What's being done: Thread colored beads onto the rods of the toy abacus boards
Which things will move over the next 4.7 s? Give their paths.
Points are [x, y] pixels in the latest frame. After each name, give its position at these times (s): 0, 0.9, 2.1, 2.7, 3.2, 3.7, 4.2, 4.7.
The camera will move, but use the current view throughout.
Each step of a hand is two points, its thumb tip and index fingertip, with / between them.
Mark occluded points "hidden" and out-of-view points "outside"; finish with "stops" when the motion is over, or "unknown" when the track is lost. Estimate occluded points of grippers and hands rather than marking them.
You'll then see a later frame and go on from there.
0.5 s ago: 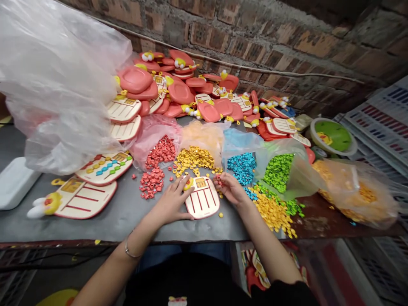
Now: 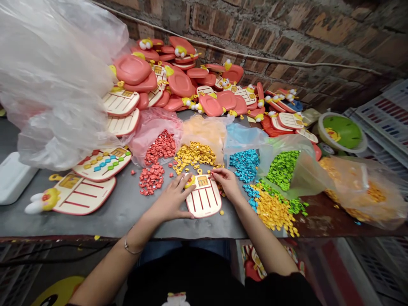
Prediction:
right hand: [212, 174]/[212, 172] [192, 194]/[190, 183] [211, 180]/[207, 180] [213, 185]/[209, 180] [211, 190]/[211, 185] [212, 190]/[211, 185] [211, 192]/[212, 191] [217, 194]/[214, 192]

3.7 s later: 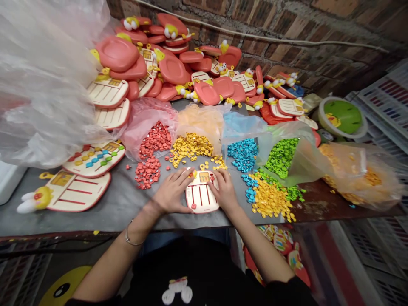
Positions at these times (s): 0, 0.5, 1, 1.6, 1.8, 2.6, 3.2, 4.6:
left hand: [193, 212]/[196, 179] [193, 211]/[196, 179] [193, 212]/[197, 179] [191, 209]/[197, 179] [192, 209]/[197, 179] [195, 215]/[196, 180] [195, 213]/[202, 184] [195, 213]/[203, 188]
right hand: [210, 181]/[210, 176] [210, 183]/[210, 182] [215, 184]/[212, 183] [215, 180]/[220, 168] [215, 178]/[215, 167] [213, 182]/[212, 177] [211, 185]/[209, 183] [211, 177]/[210, 172]

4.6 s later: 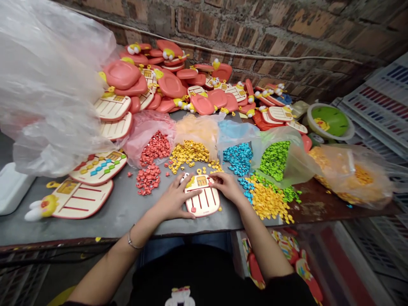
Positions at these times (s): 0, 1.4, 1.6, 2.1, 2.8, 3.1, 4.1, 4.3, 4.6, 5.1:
red bead: [211, 181] [221, 182] hidden hidden hidden hidden [192, 204] stops
red bead: hidden hidden hidden hidden hidden hidden hidden hidden [202, 171] [198, 181]
right hand: [208, 182]/[207, 177] [223, 183]/[219, 183] [222, 183]/[219, 182] [229, 180]/[224, 177] [210, 179]/[206, 182] [210, 188]/[206, 189] [173, 176]/[169, 177] [162, 173]/[162, 178] [204, 172]/[200, 172] [210, 183]/[209, 185]

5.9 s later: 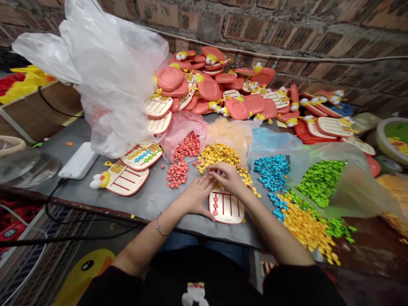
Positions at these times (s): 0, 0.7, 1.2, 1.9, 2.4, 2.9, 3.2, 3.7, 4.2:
red bead: [209, 171] [239, 175] [229, 185] [216, 198] stops
right hand: [208, 173]/[203, 170] [239, 178]/[234, 176] [239, 190]/[235, 193] [224, 175]/[220, 173] [236, 179]/[234, 178] [241, 191]/[234, 187] [239, 189]/[233, 188] [240, 193]/[233, 189] [242, 195]/[237, 197]

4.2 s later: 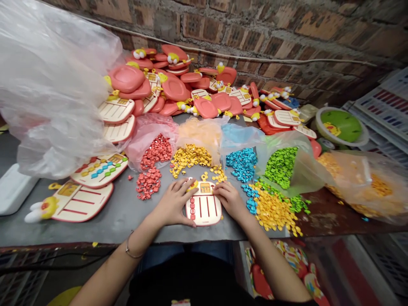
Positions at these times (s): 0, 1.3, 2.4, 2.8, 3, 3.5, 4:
left hand: [197, 228]/[198, 190] [196, 224]/[204, 211] [196, 226]/[201, 196] stops
right hand: [216, 192]/[212, 195] [214, 187]/[210, 190] [213, 179]/[210, 178] [209, 166]/[204, 166] [217, 172]/[211, 171] [215, 176]/[209, 177] [215, 192]/[211, 193]

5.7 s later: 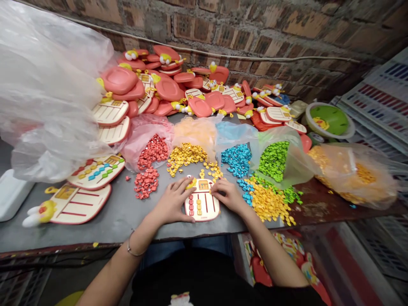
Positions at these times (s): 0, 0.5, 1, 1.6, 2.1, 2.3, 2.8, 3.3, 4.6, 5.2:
blue bead: hidden hidden hidden hidden hidden [244, 192] hidden hidden [207, 206] [207, 206]
right hand: [212, 190]/[211, 194] [215, 181]/[213, 178] [227, 170]/[223, 169] [211, 191]/[206, 183] [243, 196]/[239, 193] [247, 193]/[240, 193] [224, 188]/[219, 187] [212, 187]/[210, 191] [236, 189]/[233, 188] [212, 185]/[208, 187]

